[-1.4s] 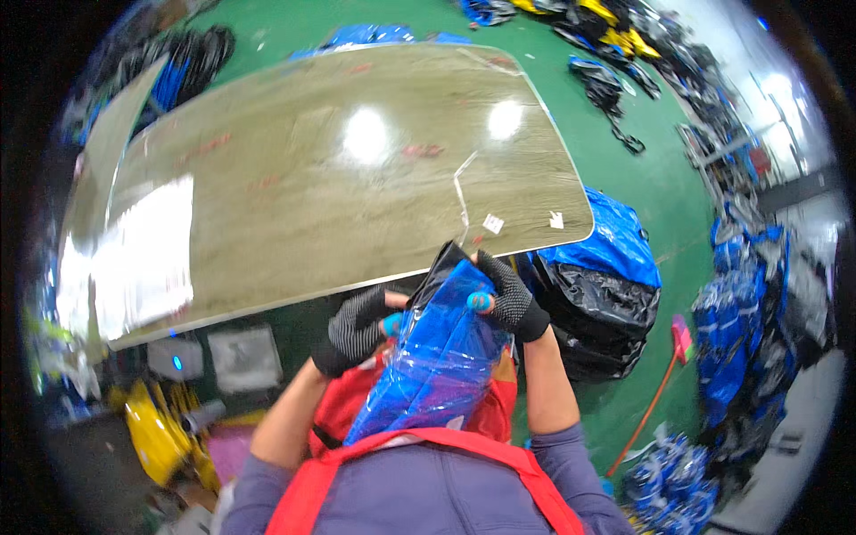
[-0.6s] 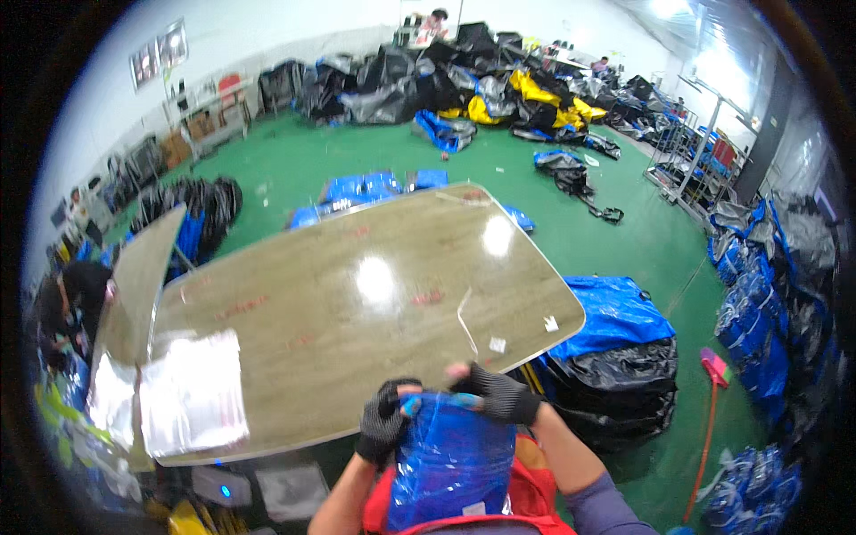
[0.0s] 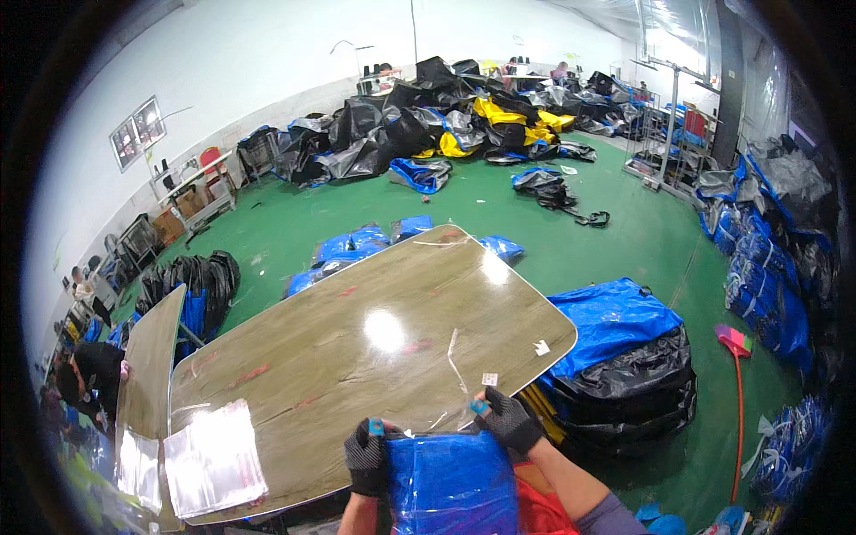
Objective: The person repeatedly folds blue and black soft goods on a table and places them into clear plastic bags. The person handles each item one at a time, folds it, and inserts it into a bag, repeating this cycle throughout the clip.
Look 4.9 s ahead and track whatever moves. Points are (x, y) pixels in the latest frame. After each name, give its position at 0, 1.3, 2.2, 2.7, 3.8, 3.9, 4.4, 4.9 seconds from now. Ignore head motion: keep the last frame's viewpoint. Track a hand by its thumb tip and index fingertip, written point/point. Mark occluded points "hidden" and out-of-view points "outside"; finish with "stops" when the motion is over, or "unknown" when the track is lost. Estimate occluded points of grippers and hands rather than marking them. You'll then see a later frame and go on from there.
blue and black tarp bag: (452, 484) (425, 444) (474, 485) (479, 485) (466, 478) (468, 483) (467, 477) (478, 467)
clear plastic bag: (452, 479) (425, 440) (467, 470) (472, 467) (462, 465) (464, 469) (464, 472) (476, 462)
left hand: (379, 425)/(387, 428) (334, 415)/(355, 417) (352, 395)/(377, 398) (388, 398)/(401, 398) (365, 399)/(382, 394) (365, 404)/(379, 397) (373, 441)/(385, 422) (423, 496)/(410, 475)
right hand: (474, 404)/(477, 407) (488, 373)/(467, 378) (479, 351)/(480, 340) (414, 381)/(416, 375) (514, 336)/(512, 321) (497, 360)/(485, 360) (498, 419)/(483, 395) (546, 286)/(552, 280)

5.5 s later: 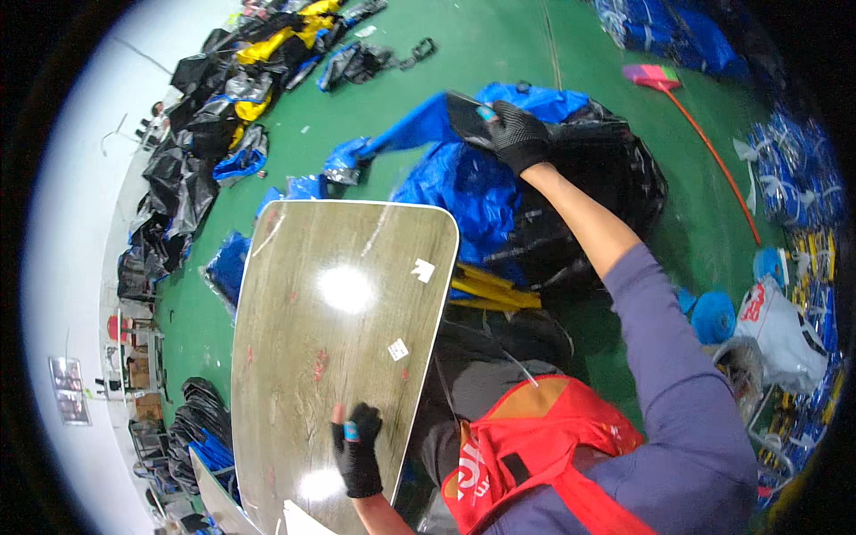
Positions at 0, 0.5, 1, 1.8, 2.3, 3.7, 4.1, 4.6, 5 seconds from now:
blue and black tarp bag: (488, 174) (330, 419) (387, 422) (397, 404) (364, 429) (414, 436) (400, 439) (397, 416) (362, 393)
left hand: (343, 431)/(340, 409) (269, 496)/(274, 477) (318, 500)/(322, 493) (409, 421)/(380, 379) (268, 451)/(242, 466) (265, 515)/(258, 511) (336, 470)/(310, 455) (417, 378)/(383, 335) (414, 407)/(405, 379)
right hand: (486, 119)/(491, 112) (583, 452)/(553, 456) (418, 277)/(428, 225) (333, 249)/(329, 213) (322, 329)/(304, 308) (417, 377)/(401, 376) (386, 332)/(349, 301) (504, 383)/(481, 382) (383, 326)/(384, 303)

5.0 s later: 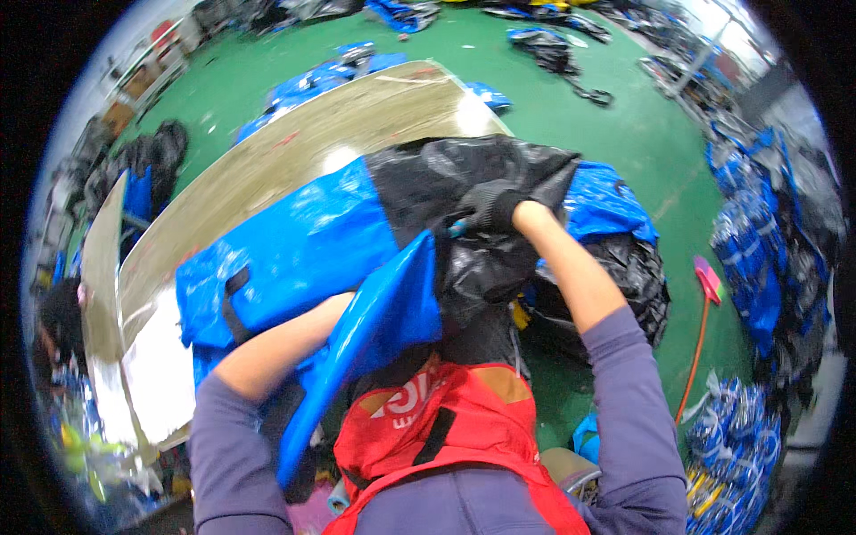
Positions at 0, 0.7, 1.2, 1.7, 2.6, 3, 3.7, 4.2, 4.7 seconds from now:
blue and black tarp bag: (374, 261) (356, 275) (377, 268) (388, 283) (372, 305) (390, 287) (374, 287) (399, 280) (404, 267)
left hand: (407, 311)/(423, 284) (208, 379)/(190, 365) (333, 262)/(327, 223) (434, 305)/(451, 280) (206, 429)/(202, 415) (230, 349)/(210, 349) (281, 317)/(269, 282) (448, 294)/(438, 245) (483, 272)/(474, 222)
right hand: (456, 231)/(463, 217) (470, 233)/(484, 215) (457, 227)/(472, 206) (501, 274)/(495, 252) (477, 221)/(489, 200) (476, 223)/(497, 206) (434, 270)/(423, 221) (507, 221)/(499, 188) (576, 228)/(593, 217)

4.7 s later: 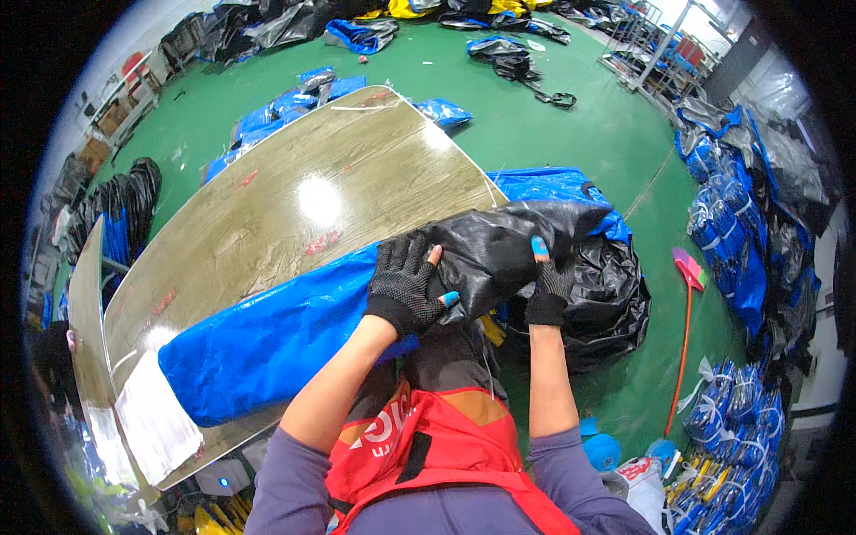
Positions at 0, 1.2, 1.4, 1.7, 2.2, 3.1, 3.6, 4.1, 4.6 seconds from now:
blue and black tarp bag: (368, 301) (306, 353) (303, 359) (296, 370) (343, 282) (363, 306) (364, 328) (418, 257) (385, 328)
left hand: (447, 298)/(433, 248) (273, 367)/(248, 335) (227, 399)/(195, 393) (214, 434)/(220, 420) (377, 355)/(369, 293) (324, 271)/(312, 252) (380, 272)/(388, 237) (362, 340)/(365, 302) (288, 394)/(284, 378)
right hand: (536, 244)/(555, 229) (316, 349)/(316, 291) (307, 361)/(293, 316) (300, 376)/(278, 346) (331, 385)/(313, 360) (384, 270)/(383, 230) (400, 300)/(393, 263) (483, 291)/(472, 273) (438, 340)/(431, 317)

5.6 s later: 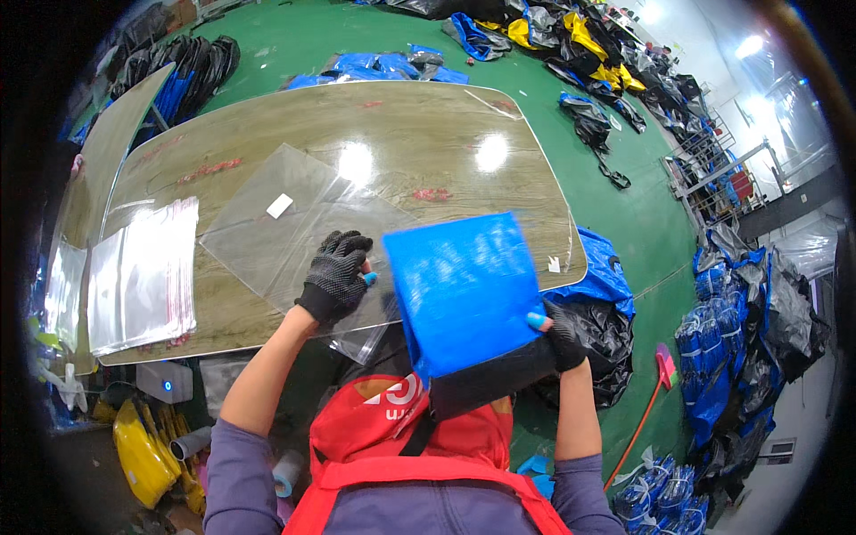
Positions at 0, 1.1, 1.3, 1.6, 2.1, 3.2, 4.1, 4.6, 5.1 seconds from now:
blue and black tarp bag: (468, 308) (393, 376) (395, 376) (387, 371) (387, 381) (429, 380) (430, 390) (424, 393) (438, 405)
clear plastic bag: (308, 241) (397, 241) (397, 237) (378, 231) (413, 259) (452, 278) (459, 291) (448, 295) (474, 327)
left hand: (367, 278)/(363, 260) (366, 347)/(368, 325) (366, 347)/(366, 323) (341, 322)/(327, 301) (339, 341)/(328, 323) (331, 267)/(325, 230) (389, 416)/(370, 362) (383, 457)/(367, 411) (387, 423)/(379, 370)
right hand: (531, 319)/(525, 294) (475, 288)/(478, 288) (466, 303)/(467, 303) (435, 335)/(446, 326) (458, 320)/(462, 308) (482, 388)/(480, 352) (477, 368)/(485, 334) (459, 453)/(458, 433) (479, 438)/(471, 395)

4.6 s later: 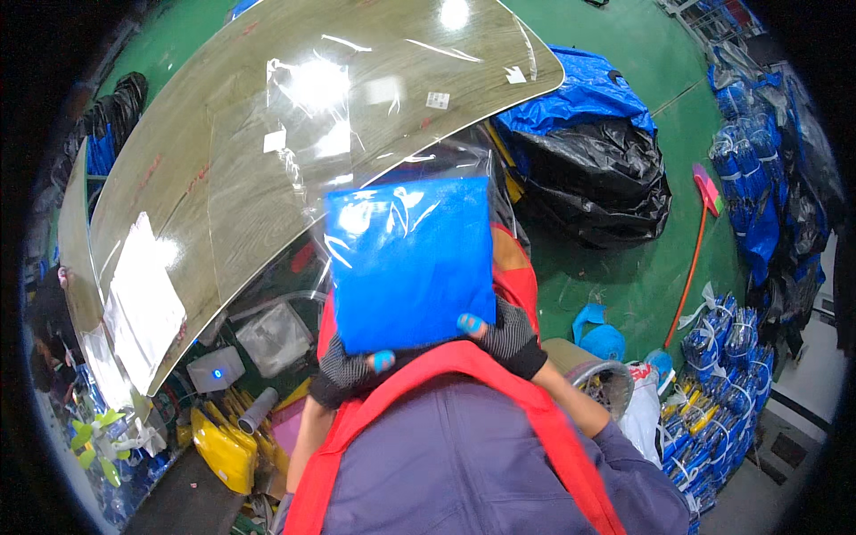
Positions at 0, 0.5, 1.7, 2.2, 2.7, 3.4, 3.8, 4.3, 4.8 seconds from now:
blue and black tarp bag: (411, 272) (413, 284) (375, 137) (346, 151) (384, 209) (402, 266) (406, 275) (386, 275) (360, 130)
clear plastic bag: (388, 154) (405, 176) (335, 64) (322, 61) (355, 94) (382, 197) (390, 227) (382, 254) (295, 110)
left hand: (386, 359)/(364, 312) (356, 324)/(348, 266) (372, 201)/(345, 153) (378, 205)/(358, 164) (329, 196)/(308, 174) (374, 329)/(352, 261) (357, 308)/(347, 261) (335, 301)/(336, 287) (314, 219)/(340, 191)
right hand: (466, 333)/(467, 306) (463, 314)/(455, 259) (290, 90)/(292, 64) (390, 35)/(384, 24) (441, 166)/(431, 142) (464, 307)/(446, 236) (458, 291)/(450, 228) (440, 298)/(429, 248) (443, 177)/(468, 88)

